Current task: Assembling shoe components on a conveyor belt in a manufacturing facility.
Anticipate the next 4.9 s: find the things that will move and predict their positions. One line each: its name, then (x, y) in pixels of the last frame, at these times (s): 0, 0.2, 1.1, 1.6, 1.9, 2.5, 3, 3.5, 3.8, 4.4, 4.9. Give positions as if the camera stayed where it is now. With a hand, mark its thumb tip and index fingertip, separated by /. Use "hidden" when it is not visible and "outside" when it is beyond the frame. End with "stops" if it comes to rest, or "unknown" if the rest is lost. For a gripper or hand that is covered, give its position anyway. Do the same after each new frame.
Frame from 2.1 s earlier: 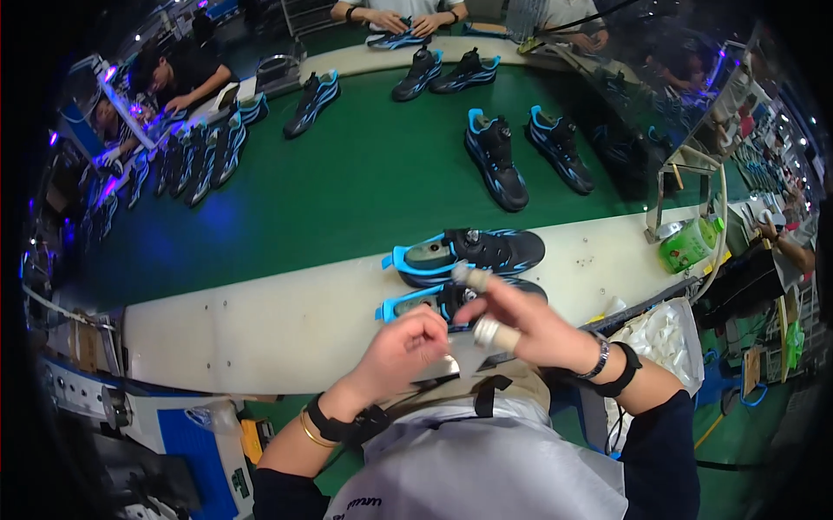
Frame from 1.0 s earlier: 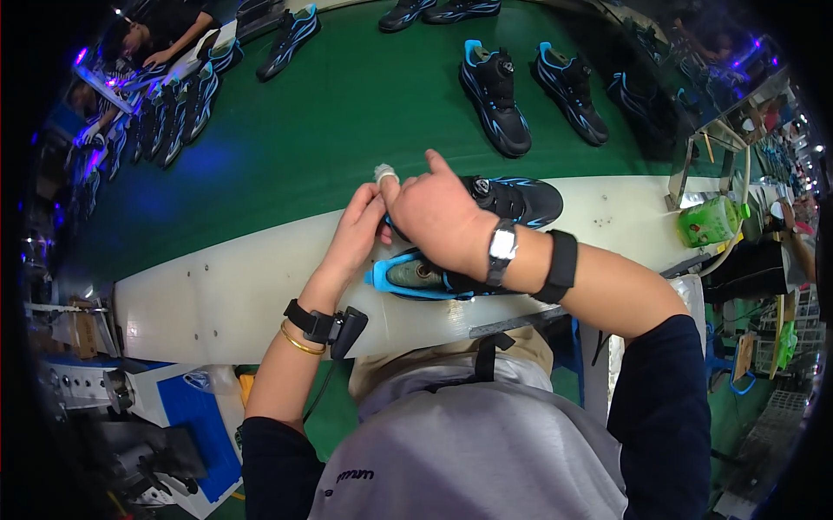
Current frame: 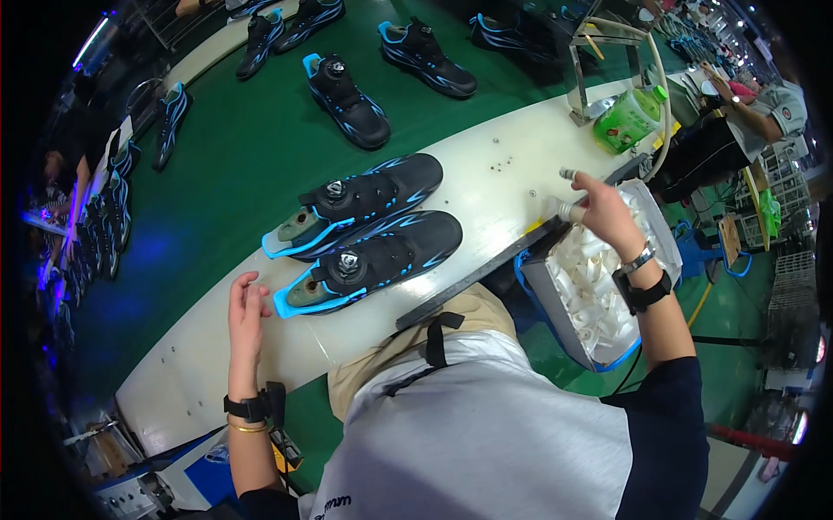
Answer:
black and blue sneaker: (358, 201) (358, 201) (358, 201) (358, 201) (358, 201) (307, 213) (247, 169) (170, 128) (172, 142) stops
black and blue sneaker: (371, 263) (371, 263) (371, 263) (371, 263) (354, 274) (310, 278) (249, 203) (165, 163) stops
black and blue sneaker: (348, 101) (348, 101) (348, 101) (348, 101) (348, 101) (348, 101) (348, 101) (348, 101) (348, 101) (350, 100) (345, 124)
black and blue sneaker: (427, 58) (427, 58) (427, 58) (427, 58) (427, 58) (427, 58) (427, 58) (427, 58) (427, 58) (372, 66) (354, 81)
left hand: (256, 286)/(260, 275) (253, 298)/(257, 286) (290, 301)/(301, 289) (308, 295)/(307, 285) (308, 290)/(309, 280) (260, 279)/(256, 260) (276, 370)/(249, 354) (270, 389)/(242, 370) (267, 384)/(239, 367) (265, 376)/(237, 360) (266, 372)/(238, 355)
right hand: (570, 208)/(570, 177) (552, 206)/(554, 184) (302, 325)/(269, 315) (308, 313)/(283, 291) (370, 263)/(318, 182) (320, 273)/(315, 222) (238, 184)/(258, 149) (189, 148)/(186, 112) (281, 122)/(302, 76) (357, 83)/(373, 63) (353, 109)/(364, 88)

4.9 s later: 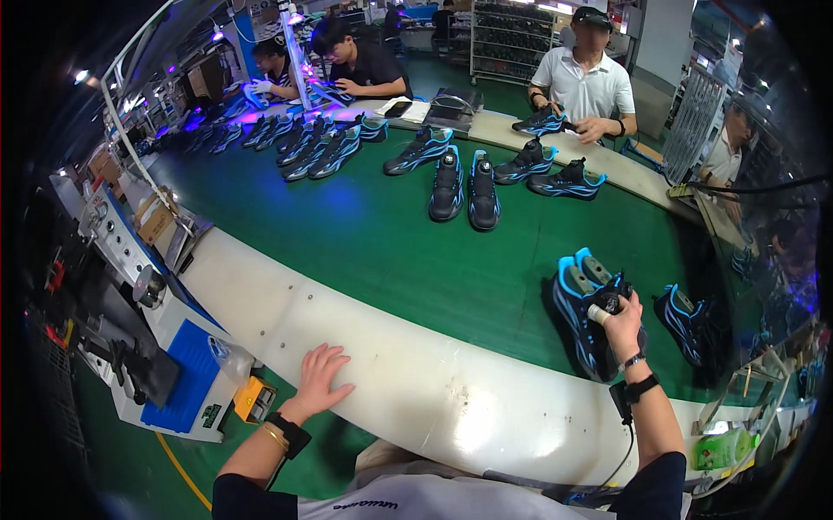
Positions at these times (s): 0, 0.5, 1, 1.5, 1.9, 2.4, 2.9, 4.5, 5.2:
black and blue sneaker: (582, 320) (505, 428) stops
black and blue sneaker: (612, 296) (535, 386) (537, 380) (525, 374) (530, 378) (528, 382) (528, 381) (523, 383) (522, 386)
left hand: (353, 390)/(350, 359) (485, 411)/(495, 373) (504, 383)/(507, 360) (501, 401)/(512, 352) (510, 396)/(516, 361) (507, 392)/(512, 358) (504, 394)/(510, 361) (509, 399)/(516, 356) (495, 448)/(492, 434)
right hand: (593, 312)/(609, 303) (510, 444)/(525, 409) (546, 403)/(560, 365) (527, 402)/(528, 357) (524, 400)/(532, 359) (531, 391)/(536, 359) (527, 393)/(540, 372) (543, 371)/(546, 367) (509, 486)/(478, 443)

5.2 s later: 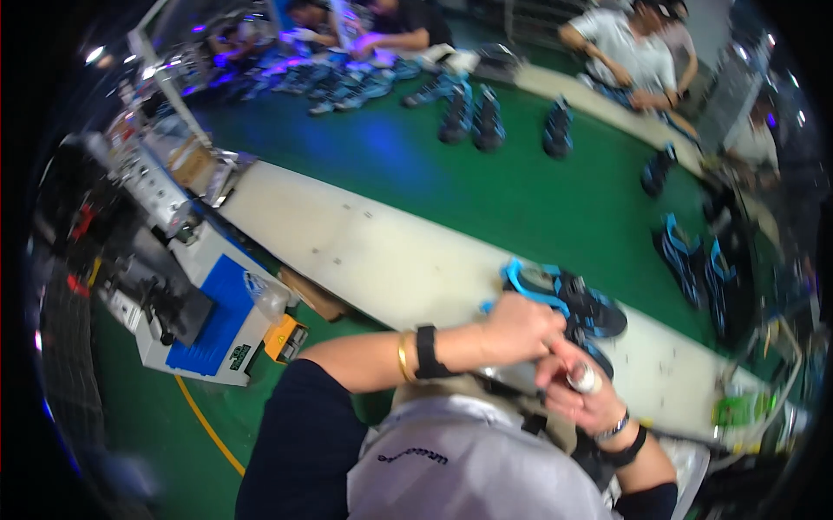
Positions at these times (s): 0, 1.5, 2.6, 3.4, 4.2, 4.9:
black and blue sneaker: (583, 356) (562, 348) (558, 348) (554, 349) (557, 347) (569, 353)
left hand: (550, 349)/(547, 334) (524, 360)/(539, 328) (525, 355)/(542, 325) (525, 372)/(545, 326) (531, 366)/(551, 325) (515, 352)/(539, 314)
right hand: (574, 370)/(541, 333) (550, 367)/(561, 329) (551, 355)/(566, 327) (556, 363)/(572, 345) (559, 360)/(566, 337) (630, 463)/(657, 452)

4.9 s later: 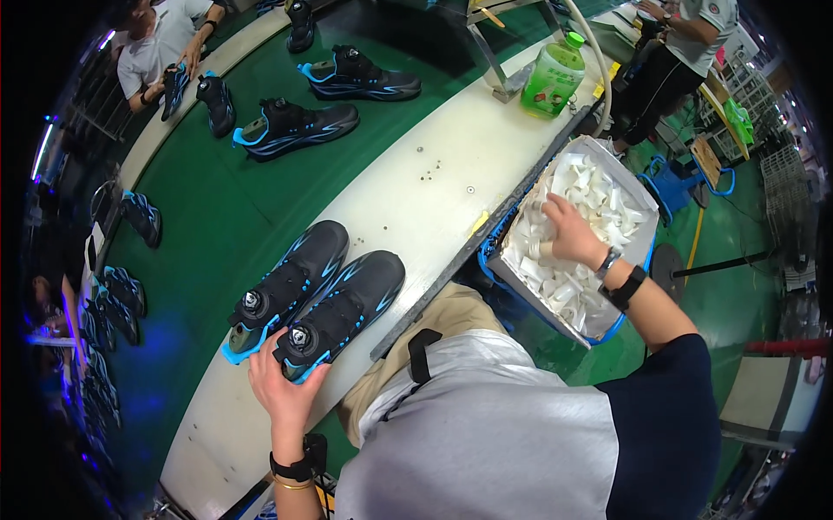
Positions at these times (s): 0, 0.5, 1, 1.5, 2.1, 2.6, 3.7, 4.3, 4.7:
black and blue sneaker: (341, 316) (325, 345) (319, 341) (324, 339) (324, 341) (319, 350) stops
bunch of white paper pieces: hidden hidden (546, 198) (421, 190) (426, 189) (400, 202) stops
small white paper piece: hidden hidden hidden hidden hidden (422, 194) (271, 393) hidden hidden
small white paper piece: hidden hidden hidden hidden hidden hidden (422, 198) (269, 406) (222, 376)
left hand: (327, 369)/(288, 336) (328, 381)/(283, 350) (320, 386)/(277, 356) (319, 386)/(279, 362) (320, 386)/(277, 362) (274, 402)/(253, 388) (272, 396)/(261, 386) (287, 402)/(254, 385) (219, 405)/(203, 382)
right hand: (538, 240)/(542, 203) (555, 241)/(546, 215) (545, 218)/(536, 180) (446, 207)/(413, 189) (443, 186)/(443, 158) (414, 224)/(402, 186) (426, 212)/(422, 191) (274, 415)/(235, 378) (231, 382)/(203, 359)

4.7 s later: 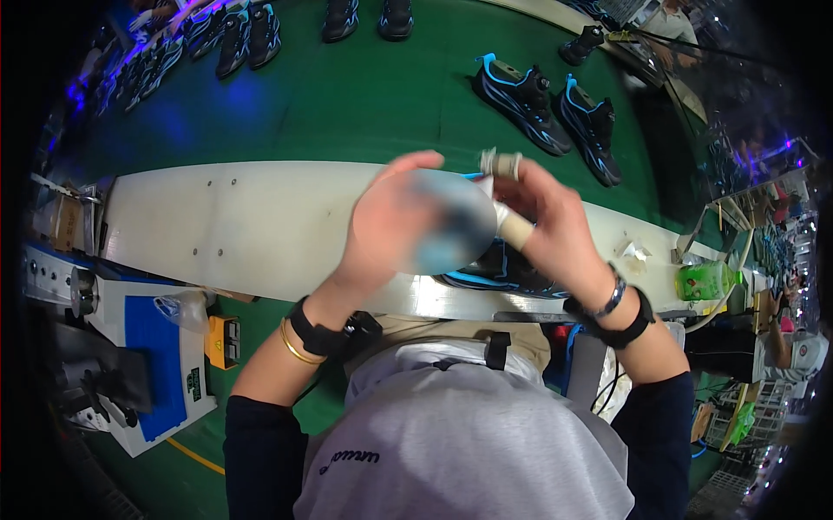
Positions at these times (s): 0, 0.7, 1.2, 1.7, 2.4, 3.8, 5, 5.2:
black and blue sneaker: (501, 270) (501, 270) (506, 263) (483, 241) (426, 25) (460, 5) stops
black and blue sneaker: (472, 204) (472, 204) (492, 202) (479, 186) (458, 37) (499, 20) stops
black and blue sneaker: (522, 104) (522, 104) (522, 104) (522, 104) (522, 104) (537, 141) (527, 254) (527, 254)
black and blue sneaker: (590, 129) (590, 129) (590, 129) (590, 129) (590, 129) (562, 127) (524, 192) (523, 194)
small white paper piece: hidden (444, 252) (443, 247) (414, 203) hidden hidden hidden hidden
small white paper piece: (489, 198) (416, 175) (428, 192) (420, 165) hidden hidden hidden hidden
left hand: (450, 209)/(450, 172) (426, 183)/(422, 172) (436, 191)/(440, 181) (338, 243)/(326, 211) (327, 294)/(307, 251) (328, 283)/(313, 248) (502, 191)/(508, 166) (504, 203)/(515, 172)
right hand: (492, 211)/(491, 165) (430, 187)/(415, 157) (522, 284)/(501, 221) (484, 254)/(483, 202) (439, 15)/(471, 16) (557, 127)/(575, 109) (564, 228)/(578, 178) (558, 232)/(574, 177)

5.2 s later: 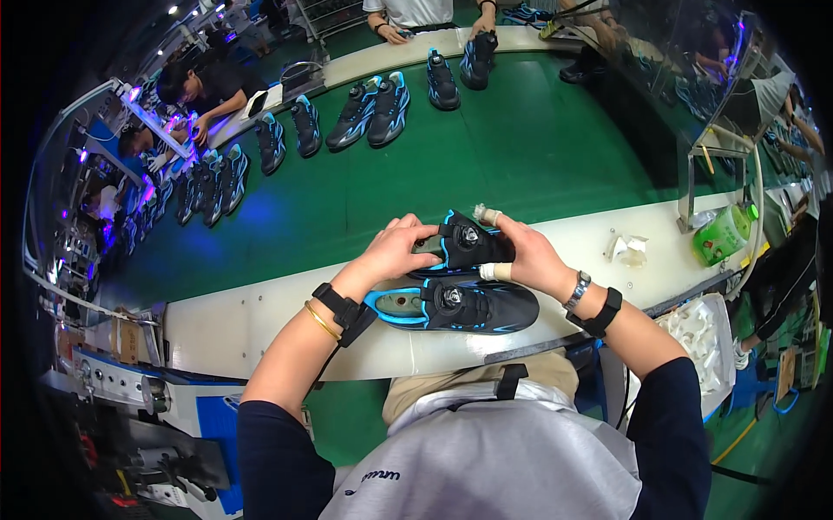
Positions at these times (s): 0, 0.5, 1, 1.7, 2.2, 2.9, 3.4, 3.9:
black and blue sneaker: (469, 244) (452, 243) (457, 248) (467, 248) (465, 249) (462, 247) (462, 247) (475, 249)
left hand: (437, 265)/(441, 232) (449, 268)/(440, 216) (449, 265)/(447, 231) (454, 263)/(450, 228) (458, 281)/(446, 231) (457, 273)/(457, 230) (458, 270)/(458, 233) (427, 322)/(426, 293)
right hand: (487, 274)/(486, 215) (469, 259)/(454, 215) (471, 259)/(465, 237) (470, 249)/(478, 230) (470, 252)/(476, 230) (475, 248)/(480, 230) (472, 250)/(475, 231) (483, 323)/(479, 282)

